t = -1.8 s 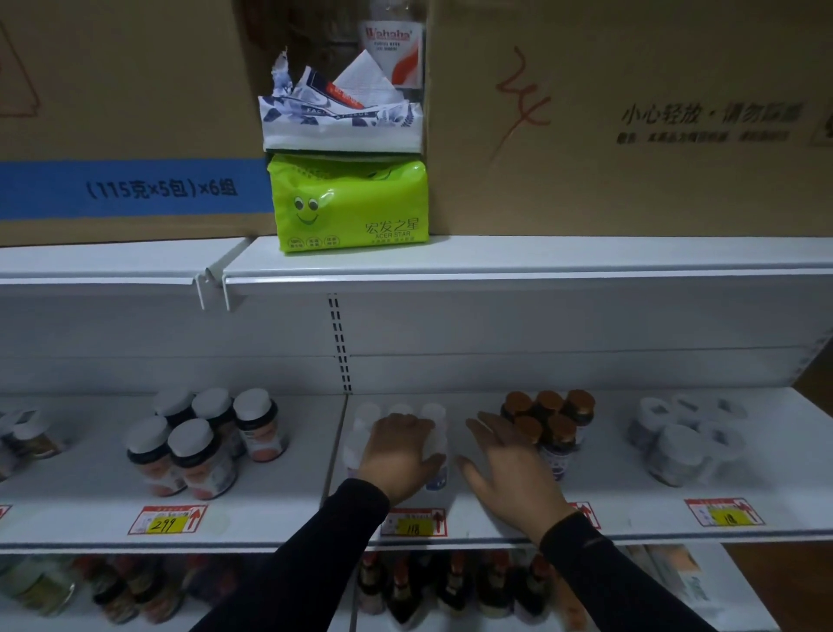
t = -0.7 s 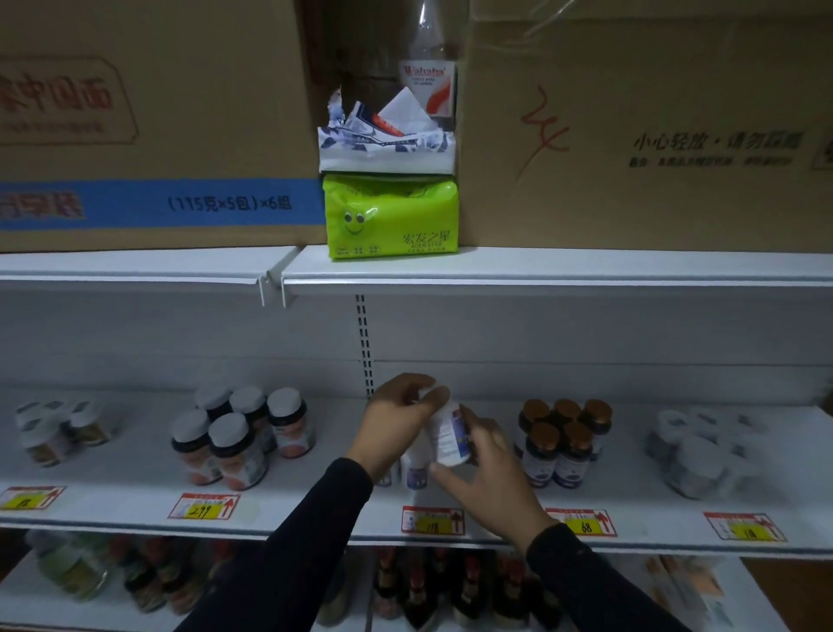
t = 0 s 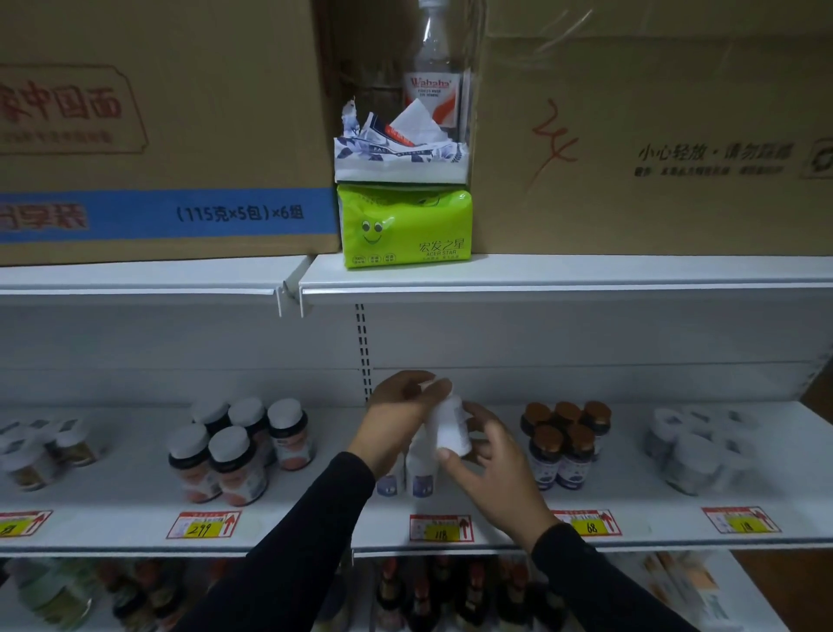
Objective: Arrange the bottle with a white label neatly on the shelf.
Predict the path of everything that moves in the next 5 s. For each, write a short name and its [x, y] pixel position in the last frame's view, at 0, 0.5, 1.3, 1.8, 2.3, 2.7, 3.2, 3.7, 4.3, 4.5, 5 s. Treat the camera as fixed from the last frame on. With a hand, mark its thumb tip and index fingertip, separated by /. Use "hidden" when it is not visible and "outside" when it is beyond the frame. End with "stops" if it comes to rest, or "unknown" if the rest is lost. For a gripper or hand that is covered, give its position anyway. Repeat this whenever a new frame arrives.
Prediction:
small white bottle with blue-and-white label: [449, 424] [448, 421] [447, 419] [452, 414] [449, 428] [468, 426] [470, 426] [461, 451] [454, 477] stops
left hand: [446, 380]/[439, 377] [450, 377]/[439, 370] [442, 381]/[440, 374] [449, 393]/[442, 372] [437, 386]/[443, 411] [468, 439]/[474, 397] [477, 427]/[475, 393] [468, 438]/[465, 408] [463, 453]/[457, 433] [464, 453]/[456, 432] [465, 417]/[455, 396]
right hand: [441, 450]/[459, 403] [434, 450]/[458, 397] [445, 445]/[454, 404] [447, 441]/[458, 399] [434, 467]/[454, 402] [454, 445]/[467, 398] [460, 450]/[466, 406] [490, 456]/[494, 413] [497, 458]/[503, 421] [494, 456]/[501, 418] [496, 451]/[503, 419]

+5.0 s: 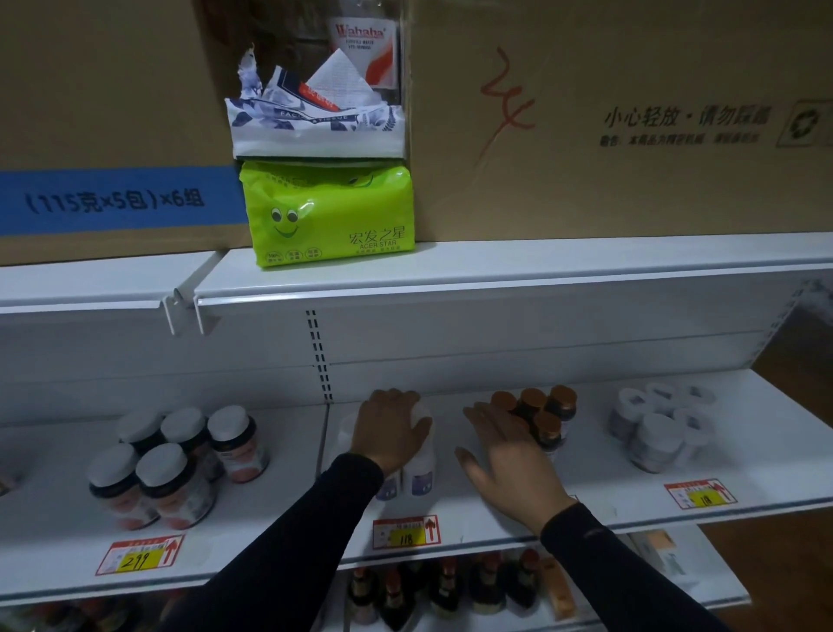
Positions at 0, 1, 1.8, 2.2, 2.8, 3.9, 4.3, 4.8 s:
small white bottle with blue-and-white label: [420, 417] [424, 399] [414, 426] [412, 425] [410, 423] [404, 431] [403, 434] [420, 418]
left hand: [428, 414]/[417, 392] [421, 368]/[414, 353] [408, 381]/[401, 378] [406, 382]/[401, 374] [404, 379]/[397, 371] [394, 375]/[397, 407] [393, 384]/[394, 415] [428, 428]/[421, 389]
right hand: [460, 451]/[468, 414] [437, 436]/[457, 394] [398, 462]/[422, 397] [401, 455]/[423, 395] [393, 455]/[418, 395] [388, 469]/[410, 394] [389, 470]/[413, 397] [411, 438]/[426, 393]

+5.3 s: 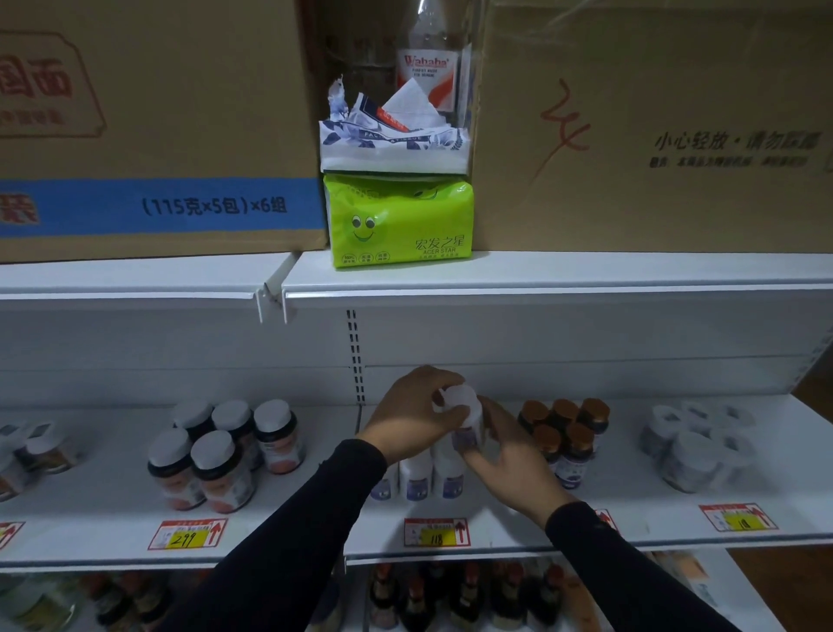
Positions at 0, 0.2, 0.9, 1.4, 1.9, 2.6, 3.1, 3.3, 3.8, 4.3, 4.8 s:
small white bottle with blue-and-white label: hidden hidden hidden hidden [422, 423] [426, 409] [430, 408] [430, 404] [432, 409] [422, 407] [425, 401]
left hand: [465, 408]/[465, 377] [456, 394]/[453, 367] [453, 427]/[454, 408] [428, 411]/[430, 396] [428, 422]/[420, 399] [424, 363]/[418, 366] [420, 370]/[422, 368] [422, 362]/[427, 378] [428, 367]/[429, 373] [420, 356]/[414, 365] [421, 351]/[417, 362]
right hand: [457, 436]/[460, 404] [474, 440]/[476, 414] [475, 434]/[484, 398] [468, 430]/[473, 395] [452, 437]/[456, 409] [414, 439]/[441, 379] [417, 436]/[431, 389] [408, 437]/[432, 381] [413, 438]/[431, 390] [404, 439]/[431, 380] [413, 432]/[432, 387]

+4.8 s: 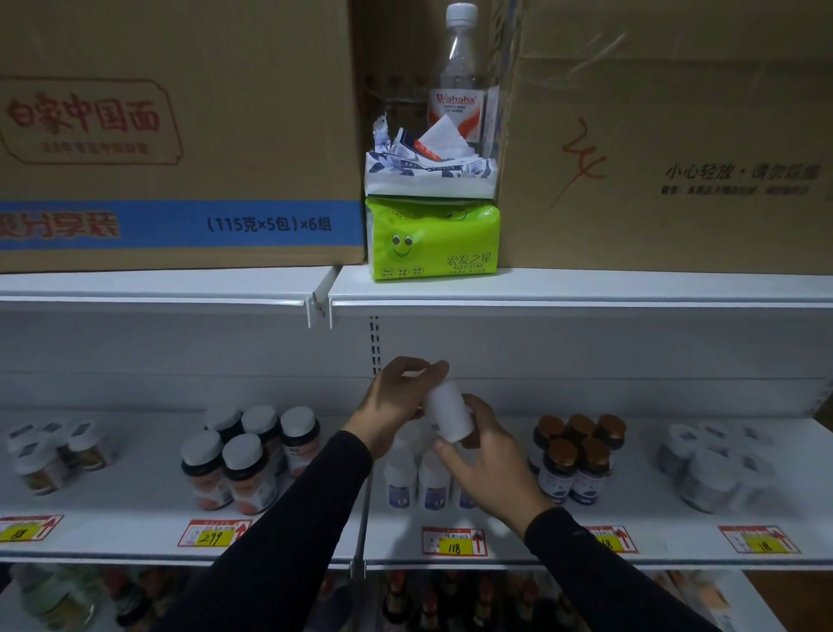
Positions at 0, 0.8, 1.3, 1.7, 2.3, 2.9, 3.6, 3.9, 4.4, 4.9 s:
small white bottle with blue-and-white label: [448, 408] [446, 411] [452, 409] [446, 414] [461, 402] [448, 404] [441, 431] stops
small white bottle with blue-and-white label: hidden hidden hidden hidden hidden hidden hidden hidden [410, 433] [407, 415]
left hand: [445, 361]/[439, 372] [446, 364]/[434, 374] [440, 365]/[442, 390] [431, 375]/[438, 406] [468, 417]/[464, 381] [452, 396]/[447, 378] [445, 436]/[440, 418] [436, 427]/[432, 410] [414, 435]/[408, 413] [407, 389]/[402, 374]
right hand: [435, 437]/[453, 396] [438, 443]/[464, 391] [437, 439]/[457, 389] [431, 448]/[451, 395] [445, 429]/[466, 388] [464, 434]/[473, 405] [472, 441]/[485, 404] [468, 440]/[480, 405] [450, 438]/[461, 404] [430, 433]/[442, 394]

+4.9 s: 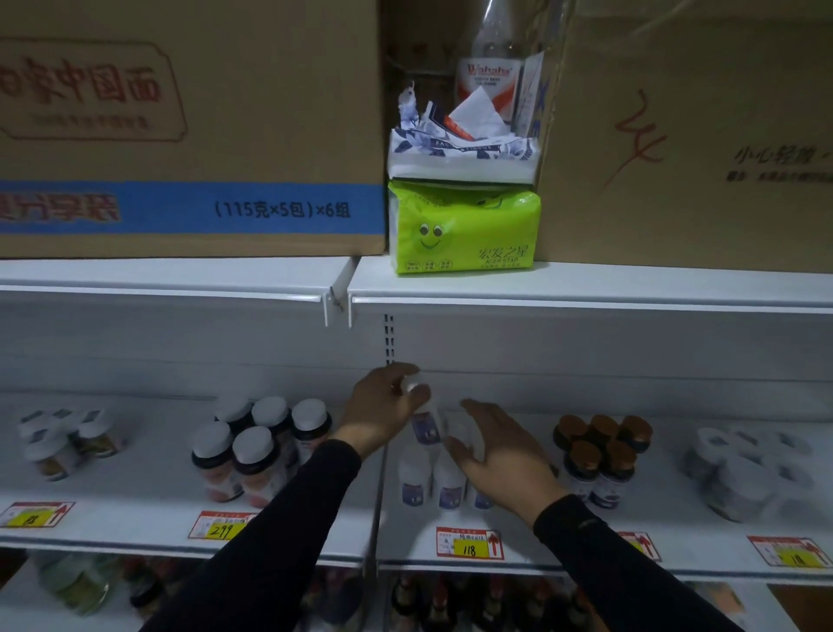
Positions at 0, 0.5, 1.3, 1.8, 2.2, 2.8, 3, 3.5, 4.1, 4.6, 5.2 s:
small white bottle with blue-and-white label: [423, 413] [449, 423] [451, 413] [454, 415] [462, 409] [458, 408] [462, 405] [459, 405] [443, 415] [478, 411] [433, 401]
left hand: [424, 386]/[418, 369] [449, 390]/[443, 374] [451, 371]/[439, 362] [447, 370]/[437, 360] [445, 370]/[444, 362] [444, 364]/[440, 362] [445, 365]/[443, 361] [443, 363]/[443, 364] [428, 371]/[438, 388] [479, 422]/[478, 384] [440, 392]/[432, 364]
right hand: [448, 434]/[461, 392] [441, 451]/[445, 409] [437, 447]/[461, 394] [449, 442]/[478, 391] [471, 425]/[475, 393] [452, 441]/[475, 398] [466, 426]/[471, 398] [444, 456]/[467, 388] [436, 461]/[451, 399] [459, 433]/[477, 388] [478, 424]/[484, 388]

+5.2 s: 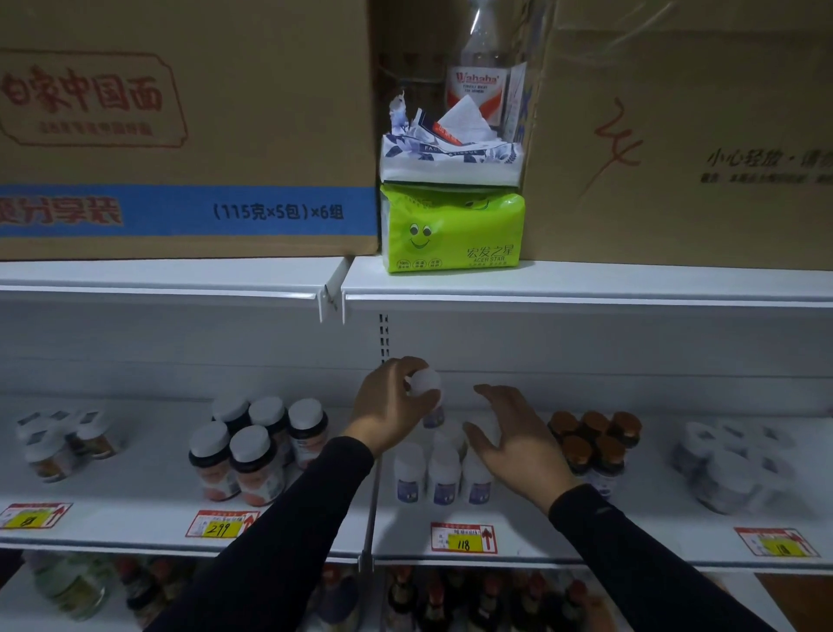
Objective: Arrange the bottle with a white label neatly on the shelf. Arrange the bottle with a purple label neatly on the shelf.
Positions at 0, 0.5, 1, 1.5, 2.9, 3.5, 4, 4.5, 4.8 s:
small white bottle with blue-and-white label: [427, 397] [418, 428] stops
purple-label bottle with orange cap: [575, 459] [575, 459] [575, 459] hidden [582, 467] [617, 473] [606, 468] stops
left hand: [434, 389]/[426, 362] [421, 425]/[416, 402] [420, 429]/[415, 410] [436, 407]/[431, 379] [589, 459]/[570, 438] [612, 425]/[592, 423] [591, 423]/[578, 413] [591, 422]/[593, 419] [602, 420]/[592, 420]
right hand: [471, 419]/[476, 385] [493, 441]/[503, 418] [489, 441]/[498, 422] [499, 435]/[514, 407] [684, 494]/[674, 458] [611, 514]/[621, 456] [614, 499]/[607, 446] [621, 496]/[607, 441] [606, 502]/[613, 439]

